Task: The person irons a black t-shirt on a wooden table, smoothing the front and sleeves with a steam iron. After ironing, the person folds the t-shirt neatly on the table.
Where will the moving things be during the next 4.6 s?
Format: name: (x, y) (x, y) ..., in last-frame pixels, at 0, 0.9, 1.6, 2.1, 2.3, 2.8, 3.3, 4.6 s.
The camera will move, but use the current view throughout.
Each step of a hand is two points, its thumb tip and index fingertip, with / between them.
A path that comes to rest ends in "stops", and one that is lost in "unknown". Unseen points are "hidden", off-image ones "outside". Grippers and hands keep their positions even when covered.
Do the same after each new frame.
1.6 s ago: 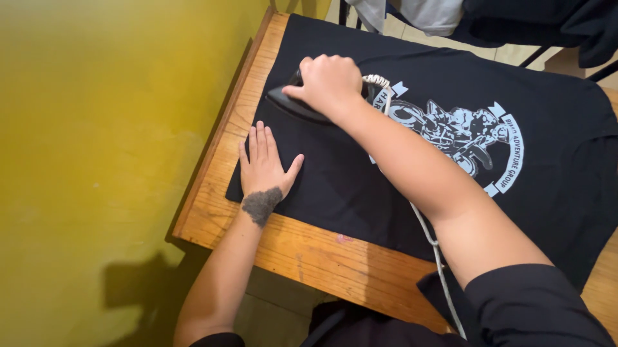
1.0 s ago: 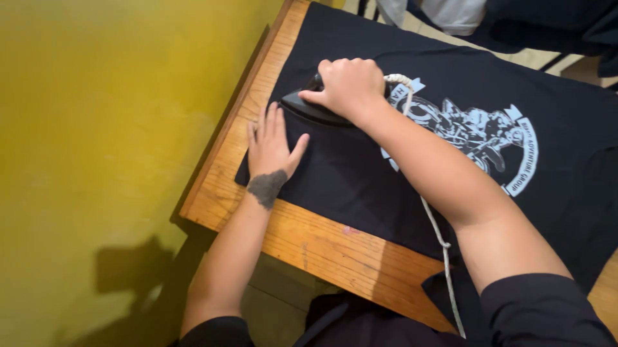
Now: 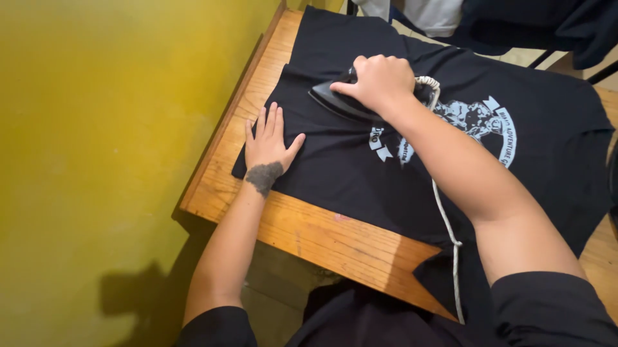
black clothes iron with white cord: (362, 97) (413, 102) (421, 128) (434, 115) (445, 105) (379, 104) (382, 82) (353, 64)
left hand: (303, 136)/(278, 108) (350, 141)/(321, 112) (351, 150)/(322, 121) (348, 152)/(320, 119) (347, 148)/(318, 118) (334, 123)/(301, 93) (321, 112)/(291, 87) (321, 112)/(287, 87)
right hand: (331, 86)/(366, 75) (386, 89)/(417, 79) (393, 119)/(426, 107) (400, 98)/(442, 93) (417, 85)/(458, 89) (350, 94)/(383, 84) (355, 71)/(387, 65) (324, 51)/(356, 44)

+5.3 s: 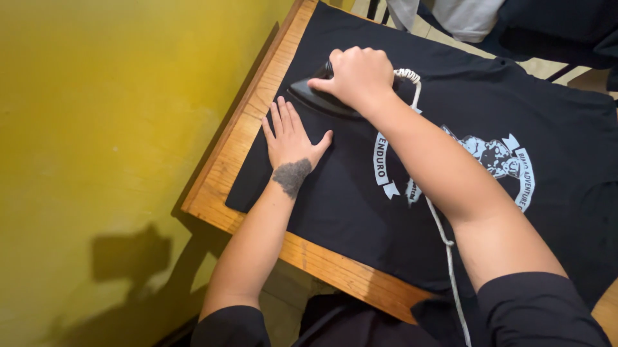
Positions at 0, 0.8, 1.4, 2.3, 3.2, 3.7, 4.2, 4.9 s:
black clothes iron with white cord: (340, 93) (405, 97) (426, 94) (425, 82) (421, 65) (413, 73) (390, 45) (362, 41)
left hand: (330, 133)/(287, 103) (332, 132)/(288, 103) (373, 108)/(345, 77) (376, 109)/(345, 74) (374, 107)/(344, 75) (373, 105)/(338, 74) (347, 94)/(311, 67) (342, 93)/(309, 60)
right hand: (309, 83)/(343, 69) (374, 80)/(410, 75) (397, 77)/(433, 71) (394, 67)/(432, 63) (389, 43)/(430, 47) (379, 55)/(421, 53) (358, 25)/(400, 19) (332, 23)/(372, 16)

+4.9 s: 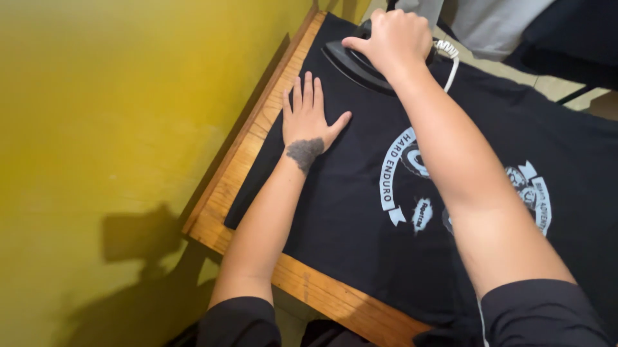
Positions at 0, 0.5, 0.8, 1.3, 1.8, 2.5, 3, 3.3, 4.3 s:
black clothes iron with white cord: (373, 60) (373, 72) (374, 60) (428, 120) (478, 158) (498, 176) (500, 178) (480, 177) outside
left hand: (350, 113)/(316, 78) (350, 114)/(316, 79) (351, 115)/(317, 79) (349, 119)/(315, 83) (413, 150)/(411, 120) (439, 161)/(428, 125) (439, 162)/(429, 125) (438, 161)/(429, 126) (445, 164)/(435, 127)
right hand: (342, 41)/(383, 34) (339, 57)/(382, 47) (341, 43)/(384, 37) (419, 117)/(463, 117) (487, 171)/(532, 174) (521, 189)/(570, 186) (526, 187)/(567, 182) (511, 186)/(553, 186) outside

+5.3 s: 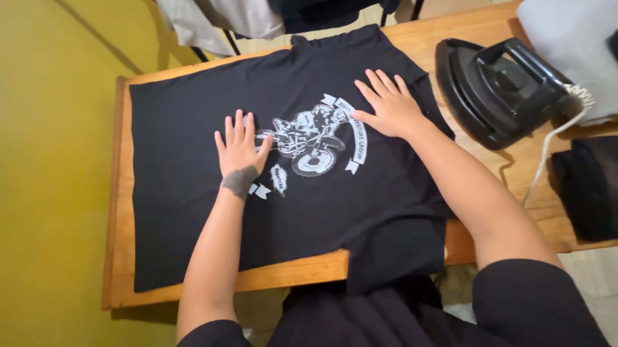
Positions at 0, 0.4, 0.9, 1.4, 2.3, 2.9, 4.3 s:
black t-shirt with motorcycle print: (285, 153) (279, 151) (282, 154) (282, 144) (284, 147) (284, 147) (278, 142)
left hand: (271, 137)/(251, 115) (268, 140)/(246, 119) (305, 101)/(294, 73) (321, 88)/(315, 68) (321, 69)/(301, 57) (315, 49)/(295, 22) (302, 54)/(290, 41)
right hand: (355, 115)/(358, 84) (350, 115)/(353, 86) (335, 76)/(342, 44) (330, 57)/(333, 36) (331, 59)/(336, 37) (333, 53)/(349, 24) (307, 16)/outside

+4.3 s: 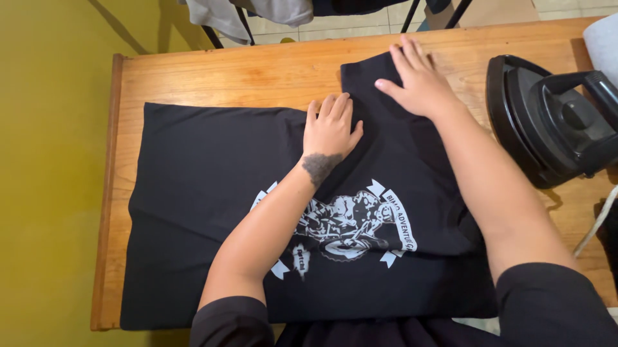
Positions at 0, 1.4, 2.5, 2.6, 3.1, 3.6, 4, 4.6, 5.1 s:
black clothes iron with white cord: (564, 116) (564, 116) (564, 116) (564, 116) (564, 116) (564, 116) (564, 116) (564, 86) (409, 85)
left hand: (359, 121)/(348, 102) (431, 93)/(427, 61) (408, 96)/(412, 65) (394, 108)/(396, 79) (370, 135)/(369, 109) (370, 136)/(365, 107) (370, 134)/(360, 107) (362, 136)/(355, 115) (359, 133)/(352, 121)
right hand: (378, 81)/(393, 43) (447, 133)/(448, 131) (438, 131)/(445, 126) (434, 130)/(443, 124) (365, 79)/(372, 49) (359, 83)/(373, 45) (520, 54)/(560, 57) (559, 53)/(604, 61) (386, 78)/(422, 62)

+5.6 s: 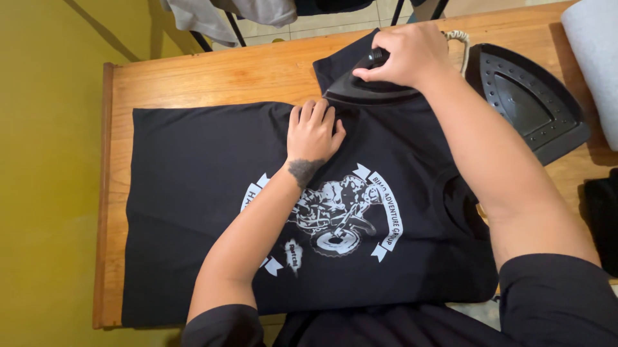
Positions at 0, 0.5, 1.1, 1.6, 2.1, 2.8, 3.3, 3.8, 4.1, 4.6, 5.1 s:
black clothes iron with white cord: (384, 79) (382, 79) (372, 70) (366, 63) (369, 70) (380, 79) (386, 76) (365, 68) (366, 63) stops
left hand: (337, 120)/(328, 116) (334, 118)/(325, 117) (337, 123)/(326, 111) (335, 120)/(325, 110) (335, 119)/(326, 109) (332, 118)/(325, 109) (332, 117)/(324, 108) (331, 120)/(322, 110) (330, 117)/(322, 109) (330, 118)/(322, 110) (332, 116)/(319, 103)
right hand: (357, 73)/(383, 54) (355, 73)/(384, 56) (345, 62)/(370, 46) (338, 57)/(363, 39) (340, 66)/(374, 51) (351, 71)/(377, 56) (357, 69)/(388, 57) (339, 62)/(363, 44) (341, 61)/(370, 43) (342, 57)/(374, 42) (342, 54)/(368, 42)

